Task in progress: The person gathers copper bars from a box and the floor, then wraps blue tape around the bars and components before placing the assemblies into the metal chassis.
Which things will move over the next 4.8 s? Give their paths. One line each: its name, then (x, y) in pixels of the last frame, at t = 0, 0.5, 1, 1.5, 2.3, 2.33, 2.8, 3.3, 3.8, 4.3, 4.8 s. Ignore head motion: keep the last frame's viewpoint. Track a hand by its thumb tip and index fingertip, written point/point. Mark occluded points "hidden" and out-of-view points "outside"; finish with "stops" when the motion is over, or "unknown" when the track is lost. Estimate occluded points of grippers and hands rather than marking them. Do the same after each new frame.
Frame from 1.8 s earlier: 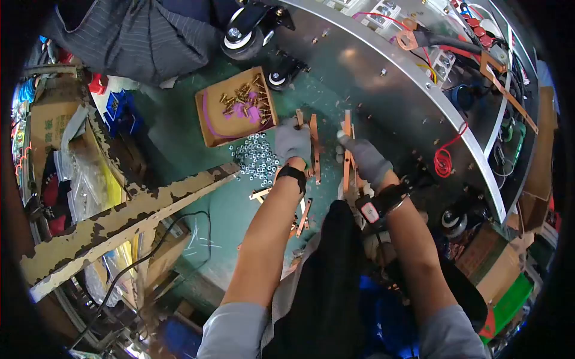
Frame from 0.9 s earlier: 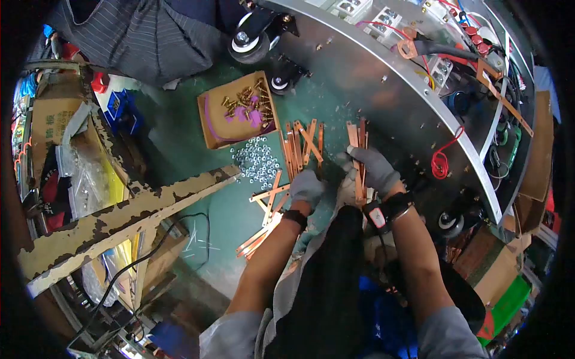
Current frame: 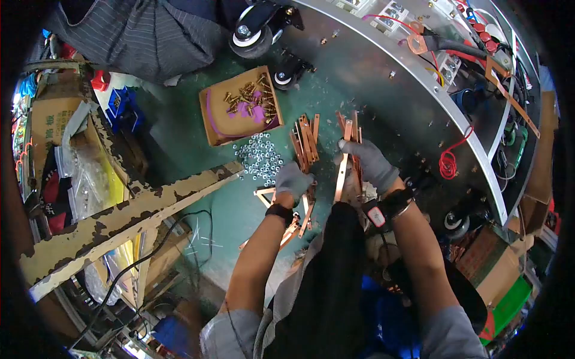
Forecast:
large bundle of copper bars: (349, 154) (349, 160) (350, 154) (358, 156) (341, 154) (346, 155) (353, 159) (337, 174) (345, 172) (315, 174) (335, 167)
left hand: (310, 176)/(299, 172) (300, 180)/(307, 186) (308, 178)/(308, 188) (302, 172)/(298, 177) (317, 148)/(308, 157) (312, 143)/(305, 161) (273, 209)/(267, 203) (251, 226)/(245, 227) (286, 192)/(280, 189) (297, 183)/(295, 177) (271, 202)/(269, 204)
right hand: (344, 143)/(339, 149) (340, 146)/(334, 154) (330, 147)/(335, 154) (350, 142)/(343, 148) (329, 158)/(328, 158) (332, 155)/(329, 154) (352, 141)/(343, 141) (329, 148)/(321, 150) (345, 146)/(337, 149) (313, 151)/(308, 148) (332, 145)/(326, 144)

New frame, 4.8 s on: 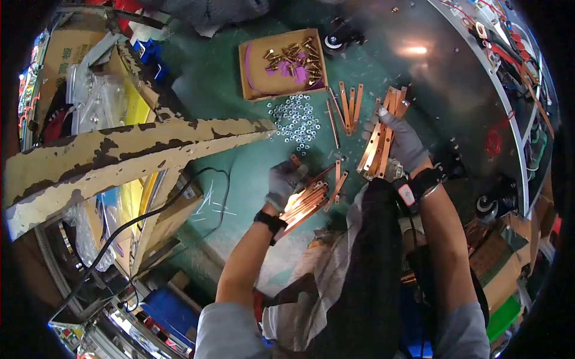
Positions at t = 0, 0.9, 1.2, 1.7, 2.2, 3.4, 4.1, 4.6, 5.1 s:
large bundle of copper bars: (384, 134) (428, 109) (418, 112) (456, 155) (430, 170) (448, 145) hidden hidden hidden
bundle of long copper bars: (301, 205) (301, 205) (301, 211) (302, 209) (302, 207) (272, 217) outside hidden hidden
left hand: (306, 166)/(303, 168) (297, 229)/(278, 194) (292, 226)/(286, 215) (298, 223)/(293, 212) (296, 221)/(291, 213) (273, 245)/(271, 240) unknown
right hand: (385, 110)/(375, 110) (429, 90)/(417, 81) (426, 88)/(410, 81) (423, 144)/(428, 151) (414, 169)/(418, 172) (447, 103)/(428, 111) unknown

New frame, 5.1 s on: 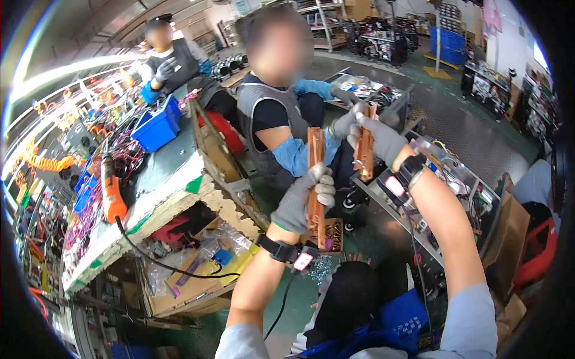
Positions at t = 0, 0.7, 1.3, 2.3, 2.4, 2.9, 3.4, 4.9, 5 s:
large bundle of copper bars: (366, 144) (348, 64) hidden hidden hidden hidden hidden hidden hidden
bundle of long copper bars: (316, 187) (320, 168) (345, 127) hidden hidden hidden hidden hidden hidden
small bunch of copper bars: (336, 298) (336, 298) (336, 298) (336, 298) (337, 299) (336, 299) (337, 285) (323, 294) (324, 287)
few flat copper strips: (379, 303) (379, 303) (379, 303) (379, 303) (379, 303) (382, 304) (384, 276) hidden hidden
left hand: (317, 166)/(325, 171) (320, 143)/(329, 148) (340, 98)/(343, 100) (342, 282)/(339, 279) (334, 296)/(328, 289) (340, 307)/(332, 298) (339, 287)/(335, 283) (322, 297)/(323, 287) (321, 292)/(321, 283)
right hand: (360, 114)/(355, 118) (414, 52)/(402, 65) (488, 197)/(473, 197) (401, 291)/(399, 293) (389, 303)/(390, 302) (375, 310)/(383, 306) (377, 278)/(382, 274) (421, 253)/(418, 243) (421, 245)/(419, 235)

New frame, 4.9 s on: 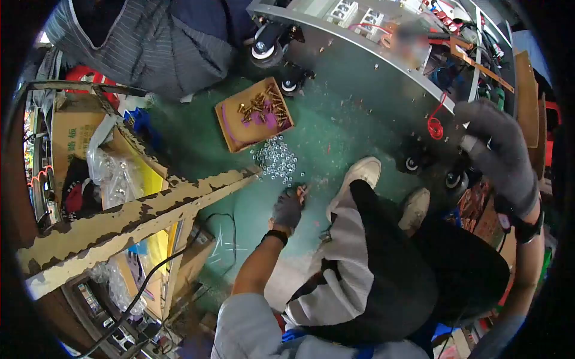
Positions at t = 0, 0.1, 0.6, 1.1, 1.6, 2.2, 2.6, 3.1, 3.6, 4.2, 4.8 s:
small bunch of copper bars: (296, 197) (293, 186) (286, 194) stops
clear plastic bag with copper parts: hidden hidden hidden hidden outside outside hidden (503, 323) (509, 35) hidden hidden
left hand: (296, 201)/(292, 187) (293, 194)/(287, 182) (295, 180)/(290, 167) (422, 90)/(418, 56) (439, 75)/(427, 60) unknown
right hand: (470, 142)/(460, 115) (474, 124)/(459, 95) unknown

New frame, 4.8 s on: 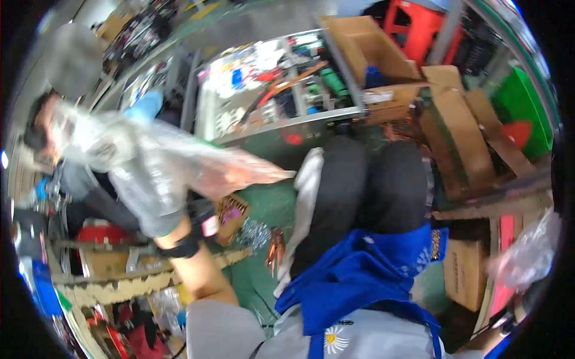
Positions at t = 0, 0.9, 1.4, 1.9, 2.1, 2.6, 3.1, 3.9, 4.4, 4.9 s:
clear plastic bag with copper parts: (180, 160) (221, 178) (232, 183) (232, 183) (232, 183) (232, 183) (232, 183) (232, 183) hidden hidden
clear plastic bag: (526, 255) (231, 182) (243, 170) (265, 177) (268, 175) (285, 184) (271, 190) (254, 196) (254, 196) hidden
left hand: (156, 146)/(131, 127) (232, 202)/(223, 197) (250, 169)/(249, 171) (253, 187)/(259, 184) (255, 182)/(260, 179) (280, 192)/(277, 187) (261, 197)/(252, 195) (238, 144)/(223, 140) (234, 134)/(221, 134) (247, 48)/(254, 53)
right hand: (519, 218)/(521, 209) (235, 170)/(230, 171) (260, 176)/(262, 170) (281, 166)/(278, 170) (284, 169)/(281, 171) (290, 178)/(293, 178) (281, 176)/(275, 180) (327, 123)/(326, 112) (305, 92)/(302, 84) (288, 64)/(285, 62)

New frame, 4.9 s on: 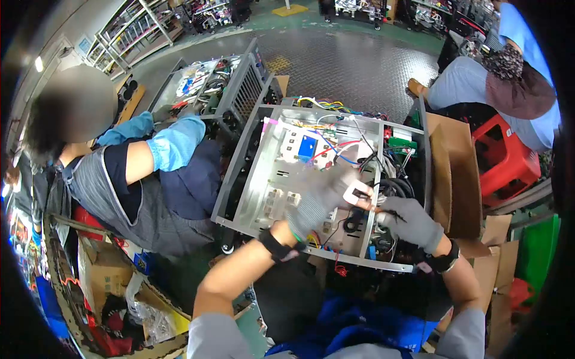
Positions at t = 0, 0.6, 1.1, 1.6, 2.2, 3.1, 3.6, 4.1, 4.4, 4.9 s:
copper bar with square loop end: (376, 205) (305, 209) (294, 205) (351, 232) (369, 242) stops
L-shaped copper bar with pink sleeve: (270, 121) (270, 121) (275, 58) (374, 137) (363, 197) (346, 216) (349, 213) (269, 217) (267, 204) (300, 190)
black cable with green ferrite rings: (401, 144) (401, 144) (401, 144) (401, 144) (401, 144) (395, 147) (391, 150) (456, 135) (455, 123) (405, 125)
left hand: (348, 180)/(350, 178) (268, 176)/(277, 176) (260, 177)/(262, 175) (333, 214)/(337, 212) (331, 208)/(348, 219) (347, 227)/(346, 224) (361, 218)/(364, 209) (252, 222)/(272, 213) (236, 214)/(266, 203) (294, 181)/(303, 184)
right hand: (382, 220)/(380, 212) (294, 134)/(295, 120) (295, 89)/(299, 90) (401, 169)/(389, 174) (392, 210)/(390, 212) (412, 127)/(404, 124) (387, 119)/(382, 127) (466, 100)/(439, 68) (489, 54)/(456, 40) (414, 69)/(394, 77)

